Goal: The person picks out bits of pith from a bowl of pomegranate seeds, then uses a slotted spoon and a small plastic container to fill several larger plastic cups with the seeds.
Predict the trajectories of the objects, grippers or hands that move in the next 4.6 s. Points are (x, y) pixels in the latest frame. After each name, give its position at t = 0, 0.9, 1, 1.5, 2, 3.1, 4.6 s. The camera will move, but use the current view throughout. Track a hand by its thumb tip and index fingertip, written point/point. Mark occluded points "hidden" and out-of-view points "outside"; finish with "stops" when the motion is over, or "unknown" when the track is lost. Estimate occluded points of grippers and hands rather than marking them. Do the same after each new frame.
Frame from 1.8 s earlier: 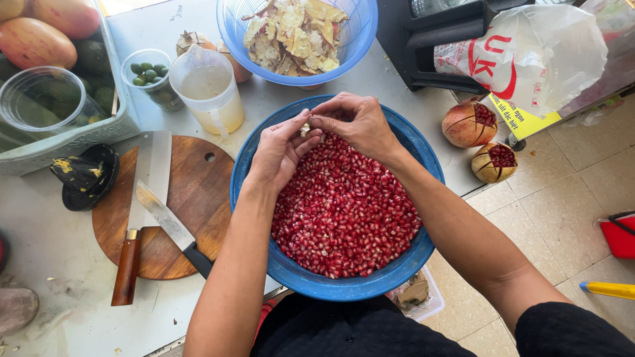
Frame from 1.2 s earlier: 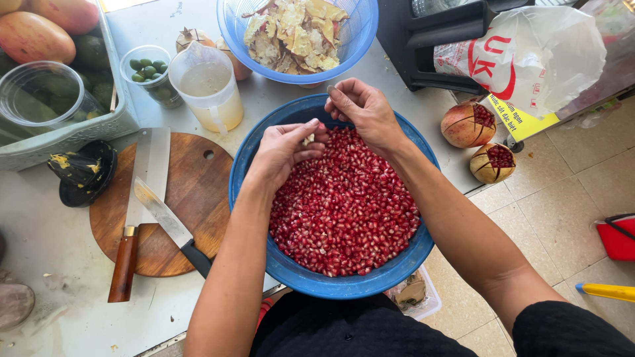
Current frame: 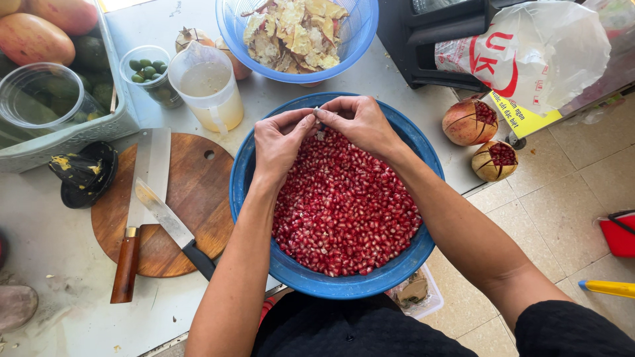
left hand: (311, 118)/(313, 110) (308, 112)/(308, 109) (308, 114)/(308, 110) (307, 116)/(309, 108) (308, 109)/(309, 102) (289, 112)/(292, 104) (323, 134)/(322, 129)
right hand: (321, 114)/(318, 114) (320, 111)/(313, 114) (321, 109)/(314, 113) (322, 112)/(314, 110) (326, 102)/(320, 103) (321, 86)/(320, 75) (336, 170)/(335, 162)

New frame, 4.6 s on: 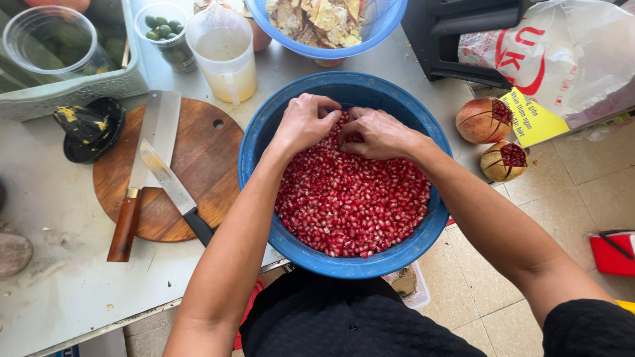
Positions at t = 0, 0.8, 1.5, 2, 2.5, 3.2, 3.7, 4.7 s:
pinch of pith bits: hidden hidden hidden hidden hidden (322, 131) (328, 118) hidden
left hand: (336, 113)/(335, 108) (321, 131)/(325, 123) (284, 169)/(293, 167) (285, 179)/(294, 176) (328, 221)/(317, 204) (323, 144)/(317, 116) (332, 131)/(325, 105) (345, 174)/(347, 172)
right hand: (345, 151)/(344, 143) (331, 126)/(330, 122) (320, 191)/(308, 189) (314, 189)/(312, 185) (334, 144)/(331, 141) (332, 129)/(326, 131) (335, 118)/(334, 117) (348, 132)/(340, 127)

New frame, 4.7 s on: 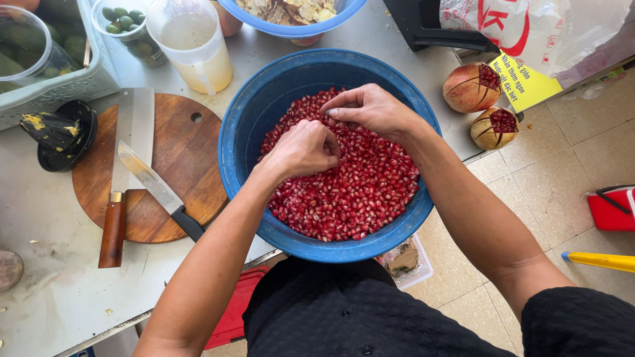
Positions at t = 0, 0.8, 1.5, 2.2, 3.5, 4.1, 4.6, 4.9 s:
left hand: (332, 160)/(335, 157) (327, 121)/(325, 118) (359, 162)/(360, 157) outside (316, 104)/(312, 98) (348, 115)/(338, 106) (351, 100)/(345, 92) (355, 83)/(343, 79)
right hand: (333, 115)/(324, 110) (338, 114)/(331, 115) (380, 115)/(373, 108) outside (367, 112)/(369, 106) (365, 77)/(365, 85) (356, 95)/(354, 97) (351, 76)/(350, 84)

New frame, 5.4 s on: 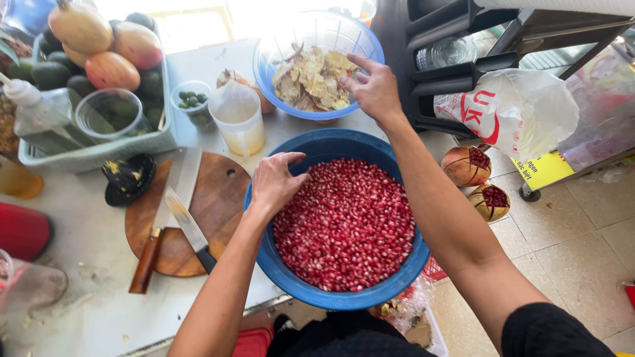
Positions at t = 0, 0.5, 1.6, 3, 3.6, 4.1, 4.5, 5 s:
blue basin of pomegranate seeds: (339, 219) (339, 219) (333, 208) (335, 222) (338, 216) (342, 211) (338, 212) (340, 202)
left hand: (307, 174)/(301, 153) (267, 146)/(260, 134) (232, 182)/(237, 174) (240, 193)/(254, 187) (238, 191)/(253, 188) (242, 186)/(259, 188) (246, 183)/(260, 191) (250, 176)/(248, 175)
right hand: (343, 80)/(350, 56) (381, 127)/(385, 104) (440, 197)/(428, 189) (433, 199)/(418, 197) (438, 190)/(423, 185) (442, 188)/(429, 183) (424, 186)/(419, 184) (375, 169)/(378, 168)

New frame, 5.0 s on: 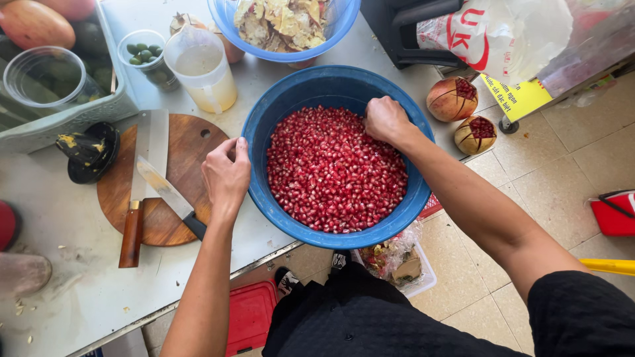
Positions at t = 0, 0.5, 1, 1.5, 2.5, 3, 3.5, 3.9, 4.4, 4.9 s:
small white pith fragment: (360, 126) (358, 123) (336, 121) (330, 115) (329, 97) (334, 112) (328, 128) hidden hidden hidden
left hand: (239, 137)/(237, 138) (296, 130)/(294, 122) (338, 130)/(340, 123) (331, 123)/(332, 115) (320, 108)/(324, 100) (321, 145)/(320, 138) (325, 133)/(320, 129) (321, 127)/(319, 118) (293, 161)/(299, 158) (309, 178)/(313, 171)
right hand: (369, 119)/(372, 118) (366, 119)/(364, 120) (344, 117)/(337, 121) (338, 111)/(332, 114) (334, 97)/(328, 104) (338, 113)/(339, 112) (333, 124)/(328, 127) (333, 109)/(329, 114) (332, 135)/(323, 130) (326, 152)/(320, 147)

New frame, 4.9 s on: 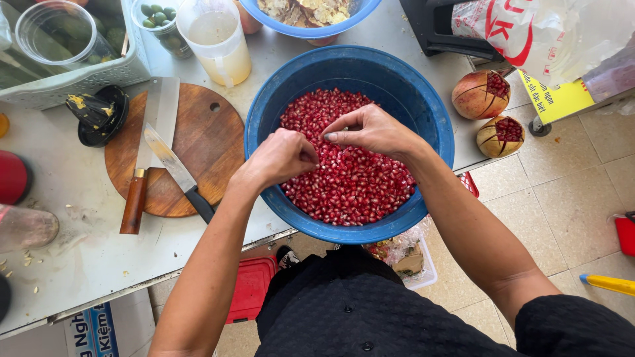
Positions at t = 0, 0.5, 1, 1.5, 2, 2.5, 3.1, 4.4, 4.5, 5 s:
left hand: (311, 166)/(316, 159) (328, 125)/(324, 116) (339, 119)/(332, 117) (332, 117)/(333, 105) (332, 165)/(335, 154) (334, 221)/(337, 218) (310, 108)/(315, 111) (318, 122)/(311, 103) (321, 118)/(311, 96) (320, 116)/(312, 93)
right hand: (331, 140)/(325, 134) (331, 119)/(330, 123) (341, 108)/(336, 112) (342, 107)/(337, 111) (350, 99)/(348, 103) (341, 113)/(339, 119) (340, 108)/(331, 103) (327, 112)/(320, 110) (325, 111)/(321, 111) (329, 97)/(322, 104)

